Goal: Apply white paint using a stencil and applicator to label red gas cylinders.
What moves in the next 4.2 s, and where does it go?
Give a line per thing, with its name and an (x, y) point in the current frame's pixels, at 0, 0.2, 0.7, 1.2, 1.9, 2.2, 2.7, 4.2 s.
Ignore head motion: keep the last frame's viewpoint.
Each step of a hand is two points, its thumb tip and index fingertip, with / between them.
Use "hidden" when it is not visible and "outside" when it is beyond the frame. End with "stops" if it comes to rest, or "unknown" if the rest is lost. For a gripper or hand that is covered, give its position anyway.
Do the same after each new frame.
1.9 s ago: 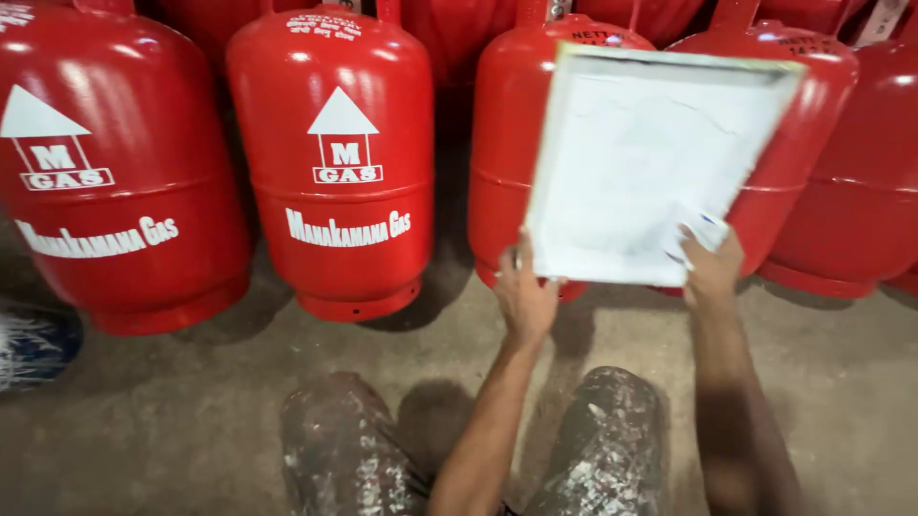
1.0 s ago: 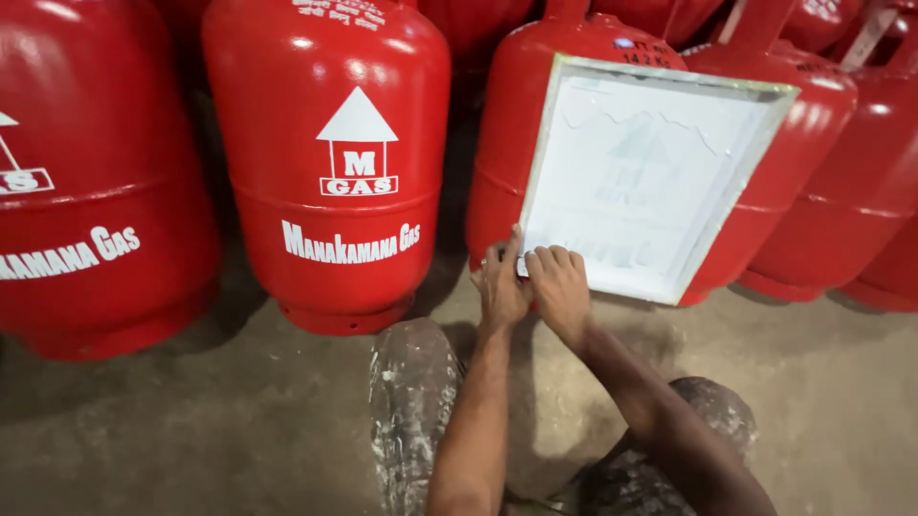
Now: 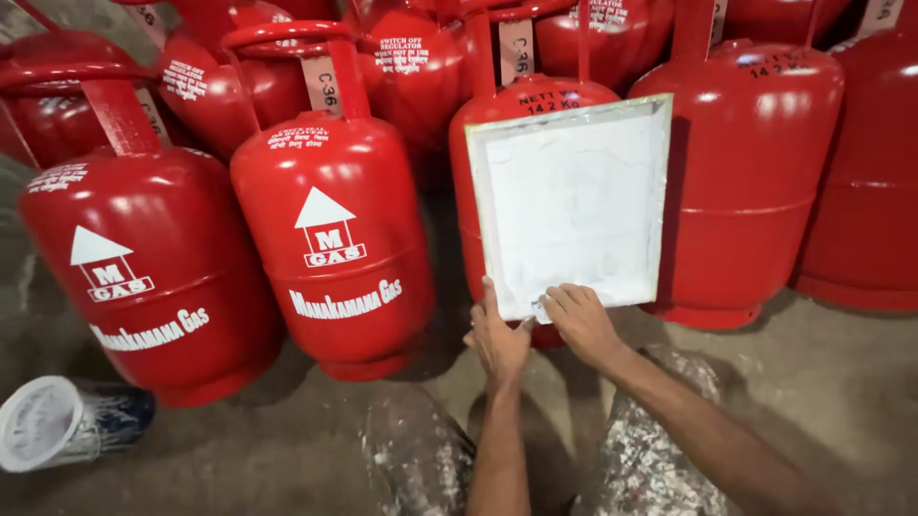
white screen-printing stencil frame: (571, 209) (560, 211) (558, 190) (548, 187) (489, 245) (758, 355) outside outside
small white paint squeegee: (548, 304) (583, 132) (578, 121) (593, 148) (566, 281) (828, 435) outside outside
left hand: (538, 323)/(482, 283) (533, 319)/(475, 279) (525, 298)/(473, 260) (522, 300)/(471, 262) (499, 351)/(438, 322) (676, 409)/(648, 386) (825, 489)/(800, 509) (717, 486)/(698, 515)
right hand: (555, 300)/(546, 285) (566, 171)/(557, 162) (594, 153)/(577, 140) (601, 172)/(596, 145) (568, 293)/(574, 274) (832, 446)/(824, 425) outside outside

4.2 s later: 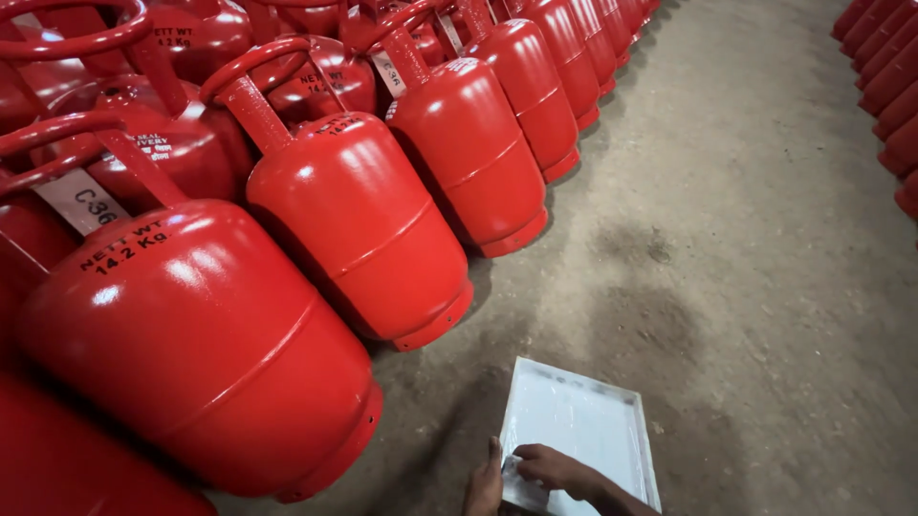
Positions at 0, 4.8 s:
white screen-printing stencil frame: (578, 437) (466, 416)
small white paint squeegee: (522, 477) (511, 462)

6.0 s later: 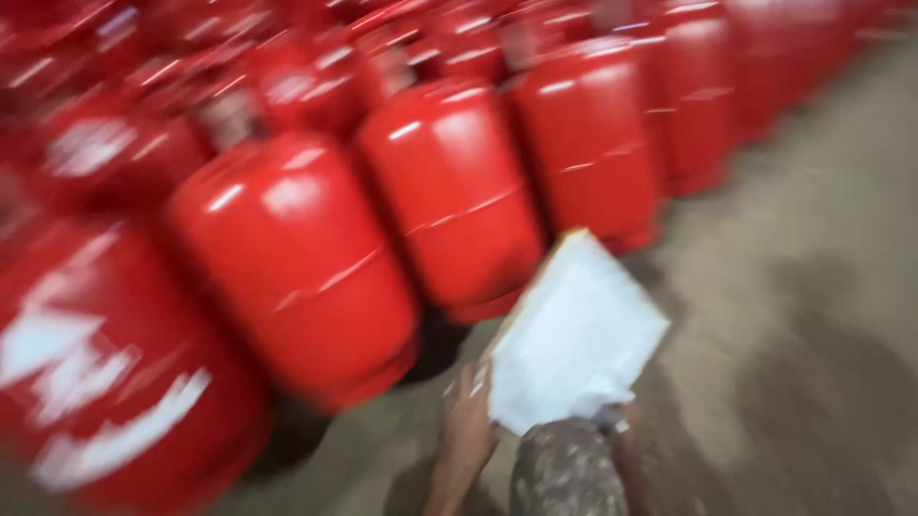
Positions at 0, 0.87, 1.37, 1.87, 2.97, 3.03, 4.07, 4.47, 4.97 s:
white screen-printing stencil frame: (577, 337) (428, 209) (447, 217) (435, 234) (364, 265) (361, 262) (363, 243) (349, 238) (338, 246)
small white paint squeegee: (608, 401) (490, 222) (411, 320) (326, 185) (381, 299) (388, 347) (406, 296) (397, 278) (418, 264)
left hand: (489, 420)/(487, 361) (418, 339)/(346, 308) (424, 341)/(357, 305) (409, 359)/(342, 322) (363, 380)/(288, 353) (362, 377)/(286, 352) (371, 352)/(301, 333) (363, 348)/(296, 333) (359, 353)/(285, 347)
right hand: (604, 413)/(607, 399) (483, 224)/(486, 208) (427, 326)/(408, 310) (339, 200)/(334, 196) (382, 309)/(379, 307) (393, 327)/(381, 321) (428, 297)/(410, 289) (407, 280)/(400, 264) (415, 272)/(420, 255)

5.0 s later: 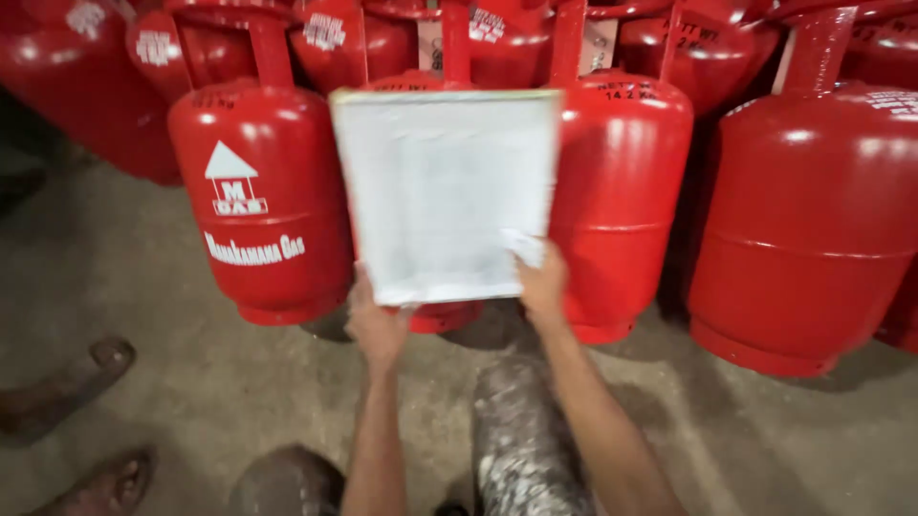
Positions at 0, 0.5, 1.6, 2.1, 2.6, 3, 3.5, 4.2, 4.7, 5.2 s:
white screen-printing stencil frame: (448, 195) (758, 228) (712, 238) (630, 227) (574, 217) (546, 210) (526, 199) (443, 178) (782, 283) (828, 347)
small white paint squeegee: (524, 248) (789, 317) (623, 216) (615, 159) (587, 137) (571, 224) (550, 246) (497, 231) (859, 395) (897, 432)
left hand: (416, 302)/(354, 263) (612, 317)/(582, 263) (599, 336)/(563, 269) (575, 337)/(529, 281) (535, 328)/(481, 277) (497, 318)/(446, 267) (480, 313)/(429, 264) (403, 275)/(348, 229) (629, 365)/(601, 294) (678, 398)/(667, 328)
right hand: (516, 255)/(531, 239) (776, 321)/(796, 300) (621, 231)/(617, 229) (607, 193)/(600, 185) (578, 175)/(572, 170) (571, 241)/(562, 229) (555, 263)/(561, 240) (493, 229)/(501, 210) (757, 382)/(778, 363) (837, 456)/(848, 425)

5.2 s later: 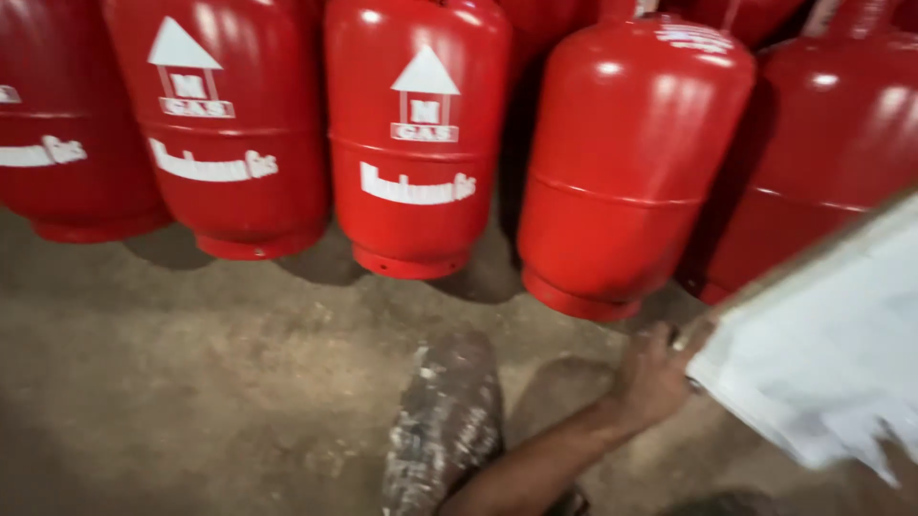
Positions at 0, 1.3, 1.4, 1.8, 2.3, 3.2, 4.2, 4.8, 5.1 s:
white screen-printing stencil frame: (839, 351) (696, 197) (708, 204) (689, 212) (639, 202) (606, 159) (548, 159) (824, 191) (866, 200)
small white paint squeegee: (882, 430) (565, 277) (568, 280) (605, 229) (601, 250) (614, 165) (603, 212) (863, 268) (702, 270)
left hand: (710, 391)/(708, 325) (573, 292)/(553, 240) (577, 293)/(558, 239) (587, 305)/(557, 249) (565, 301)/(527, 244) (544, 264)/(502, 212) (514, 262)/(469, 212) (705, 287)/(666, 228) (698, 287)/(685, 233)
right hand: (828, 451)/(838, 423) (578, 290)/(572, 272) (579, 286)/(575, 273) (605, 244)/(602, 236) (602, 259)/(596, 248) (629, 173)/(625, 159) (594, 224)/(606, 206) (840, 276)/(858, 254) (714, 279)/(709, 259)

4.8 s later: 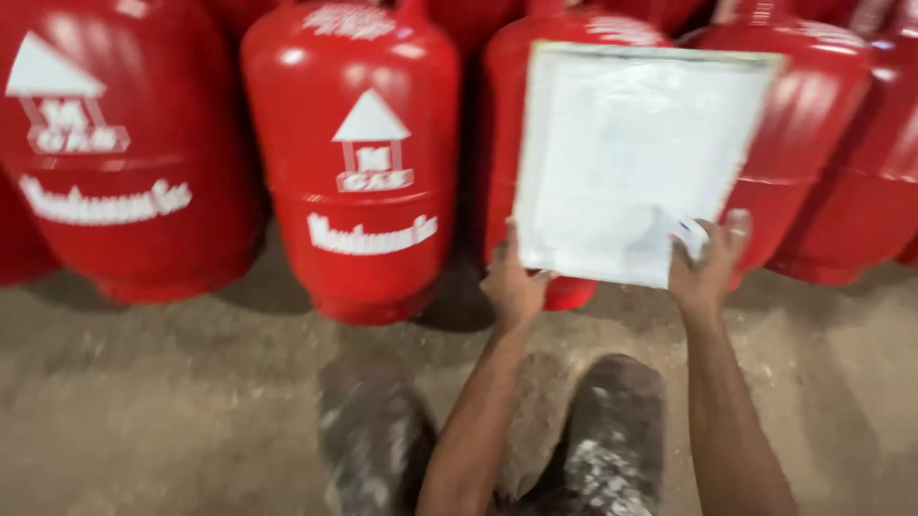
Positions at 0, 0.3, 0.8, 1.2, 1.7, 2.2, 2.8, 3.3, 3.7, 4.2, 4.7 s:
white screen-printing stencil frame: (638, 163) (672, 168) (635, 149) (553, 158) (476, 149) (440, 126) (428, 124) (447, 142) (611, 142) (659, 141) (641, 138)
small white paint squeegee: (684, 234) (543, 257) (546, 252) (515, 209) (458, 217) (466, 202) (469, 222) (531, 199) (661, 205) (558, 185) (582, 177)
left hand: (553, 273)/(504, 219) (549, 273)/(525, 221) (552, 272)/(516, 218) (498, 271)/(450, 222) (427, 261)/(371, 212) (400, 253)/(344, 203) (391, 254)/(331, 206) (426, 259)/(365, 214) (541, 253)/(493, 200) (561, 258)/(527, 197) (560, 257)/(518, 200)
right hand: (667, 244)/(677, 221) (555, 264)/(547, 245) (562, 239)/(558, 228) (523, 210)/(518, 205) (475, 218)/(466, 200) (475, 208)/(463, 194) (474, 231)/(470, 206) (522, 209)/(537, 186) (648, 216)/(661, 194) (573, 184)/(567, 178) (589, 173)/(583, 171)

